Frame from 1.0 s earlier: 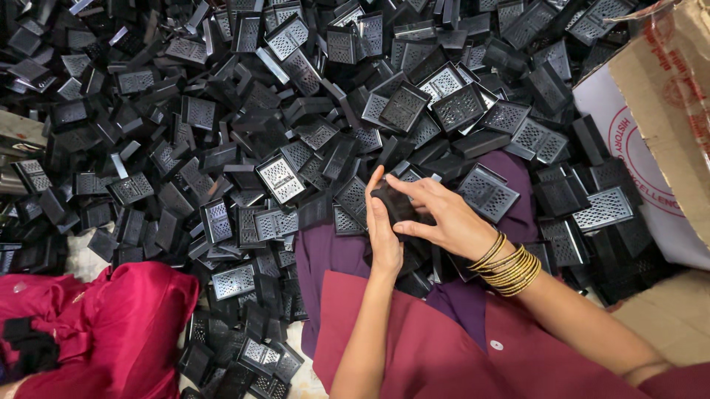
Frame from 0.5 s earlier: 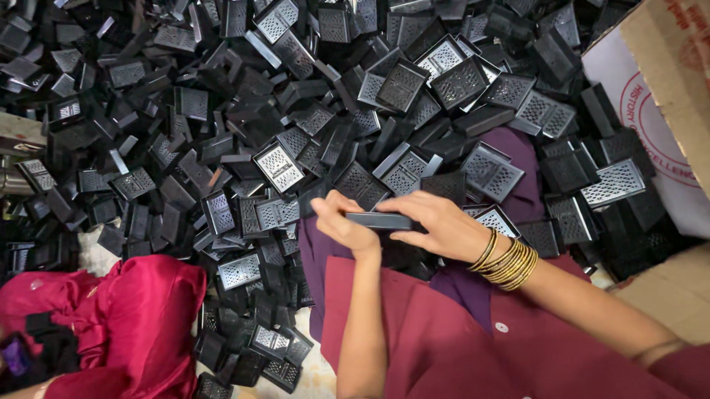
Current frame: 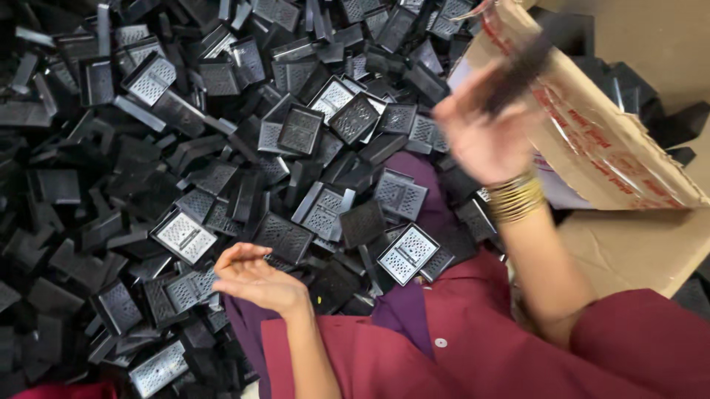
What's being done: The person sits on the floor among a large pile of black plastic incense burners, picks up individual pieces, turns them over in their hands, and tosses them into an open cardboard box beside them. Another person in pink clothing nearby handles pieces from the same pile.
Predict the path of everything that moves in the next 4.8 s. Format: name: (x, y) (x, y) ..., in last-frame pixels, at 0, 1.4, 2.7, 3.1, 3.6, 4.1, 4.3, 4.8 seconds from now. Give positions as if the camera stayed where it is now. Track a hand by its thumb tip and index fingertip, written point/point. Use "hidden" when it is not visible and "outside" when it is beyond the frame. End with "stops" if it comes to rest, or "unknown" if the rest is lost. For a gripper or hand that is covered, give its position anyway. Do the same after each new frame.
black plastic incense burner: (401, 194) (402, 203) (319, 244) (318, 247) (318, 248) (302, 247) (314, 264) (315, 216)
left hand: (218, 285)/(242, 249) (331, 282)/(317, 263) (286, 246)/(293, 213) (287, 250)/(293, 213) (287, 253)/(293, 215) (262, 264)/(269, 229) (253, 265)/(282, 264) (222, 283)/(255, 258)
right hand: (495, 138)/(463, 93) (407, 211)/(402, 180) (324, 266)/(303, 214) (323, 269)/(301, 218) (324, 269)/(301, 220) (324, 266)/(301, 212) (331, 274)/(313, 249) (346, 226)/(343, 206)

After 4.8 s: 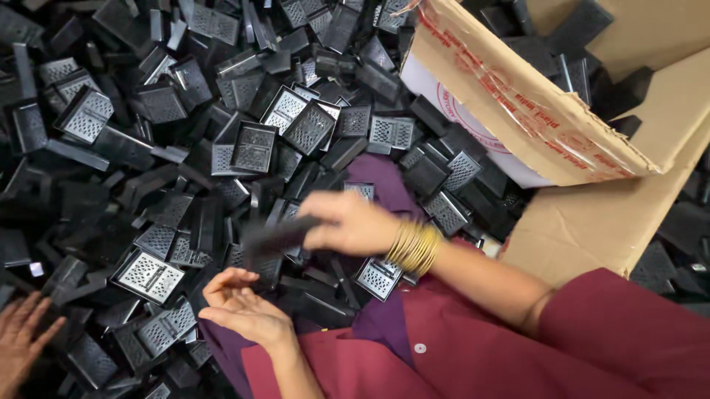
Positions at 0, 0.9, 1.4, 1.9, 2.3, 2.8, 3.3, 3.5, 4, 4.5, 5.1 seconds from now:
black perforated incense burner: (227, 275) (227, 275) (227, 275) (233, 282) (180, 299) (171, 304) (167, 313) (166, 310) (167, 306) (196, 302) (195, 304)
black perforated incense burner: hidden hidden (233, 150) (236, 144) (236, 144) (236, 144) (206, 157) (215, 162) (213, 162) (213, 162) hidden
black perforated incense burner: hidden hidden (313, 155) (324, 135) (324, 135) hidden hidden hidden hidden hidden hidden
shiny perforated incense burner: (379, 276) (379, 276) (379, 276) (343, 228) (321, 198) hidden hidden hidden hidden hidden hidden
left hand: (195, 318)/(228, 285) (247, 305)/(260, 300) (293, 291)/(279, 274) (228, 286)/(223, 284) (212, 307)/(180, 310) (209, 311)/(181, 318) (207, 317)/(181, 325) (208, 316)/(183, 325) (203, 317)/(181, 322) (198, 312)/(192, 307) (194, 318)/(190, 312)
right hand: (313, 240)/(308, 220) (327, 234)/(310, 214) (315, 246)/(307, 226) (318, 221)/(312, 209) (337, 304)/(292, 296) (282, 192)/(264, 183) (249, 174)/(227, 157) (267, 174)/(242, 157) (273, 239)/(259, 219) (282, 214)/(261, 205) (299, 191)/(282, 198)

